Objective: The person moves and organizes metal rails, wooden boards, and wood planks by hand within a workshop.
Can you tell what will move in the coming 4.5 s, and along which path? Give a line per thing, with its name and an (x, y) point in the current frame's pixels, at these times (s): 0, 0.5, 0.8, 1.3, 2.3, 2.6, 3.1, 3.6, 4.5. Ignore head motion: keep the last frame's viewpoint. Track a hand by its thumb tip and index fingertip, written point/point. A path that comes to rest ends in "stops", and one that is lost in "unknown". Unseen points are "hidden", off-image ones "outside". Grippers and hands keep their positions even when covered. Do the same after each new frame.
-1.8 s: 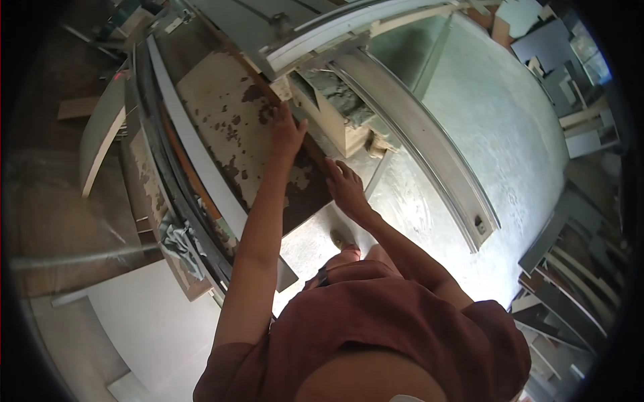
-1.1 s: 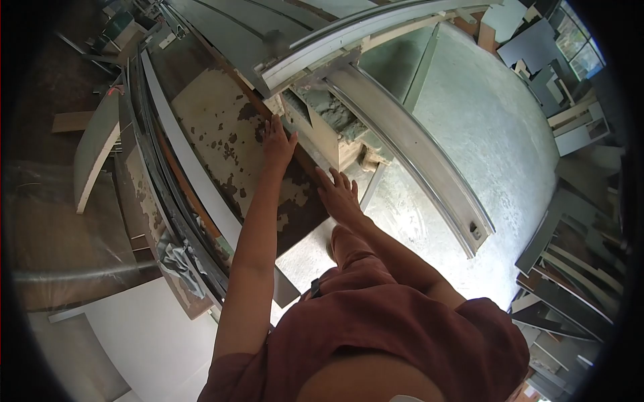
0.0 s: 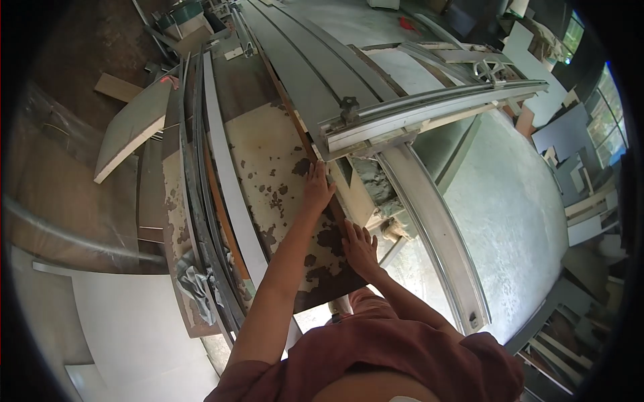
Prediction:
long thin brown wood strip: (298, 125) (292, 117) (293, 116) (291, 108) (289, 100) (288, 96) (288, 91) (284, 87) (286, 82)
left hand: (334, 182)/(320, 161) (331, 176)/(318, 155) (330, 173)/(317, 152) (333, 170)/(317, 151) (317, 157)/(312, 142) (316, 154)/(311, 138) (314, 148)/(309, 133) (313, 145)/(307, 130) unknown

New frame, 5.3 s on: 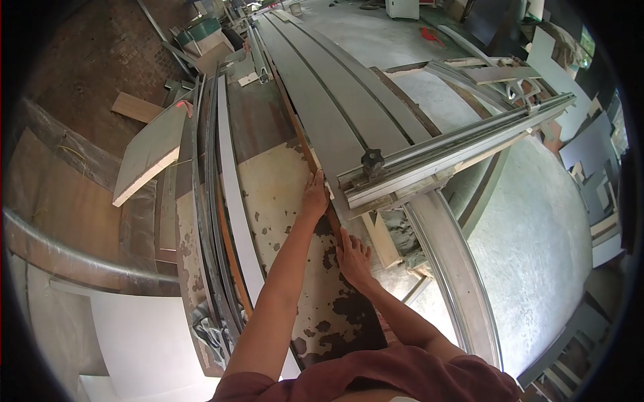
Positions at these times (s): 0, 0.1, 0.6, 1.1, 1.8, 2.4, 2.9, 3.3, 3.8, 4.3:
left hand: (325, 188)/(319, 171) (326, 188)/(319, 171) (326, 190)/(320, 171) (335, 210)/(320, 191) (337, 213)/(324, 193) (337, 212)/(323, 193) (337, 211)/(323, 192) (336, 209)/(322, 189) (332, 203)/(319, 184) (327, 197)/(314, 178)
right hand: (339, 251)/(345, 230) (339, 250)/(345, 229) (340, 250)/(347, 229) (339, 252)/(346, 230) (346, 268)/(348, 247) (352, 267)/(344, 253) (349, 262)/(343, 253) (348, 255)/(345, 247) (342, 250)/(341, 244) (338, 242)/(335, 235)

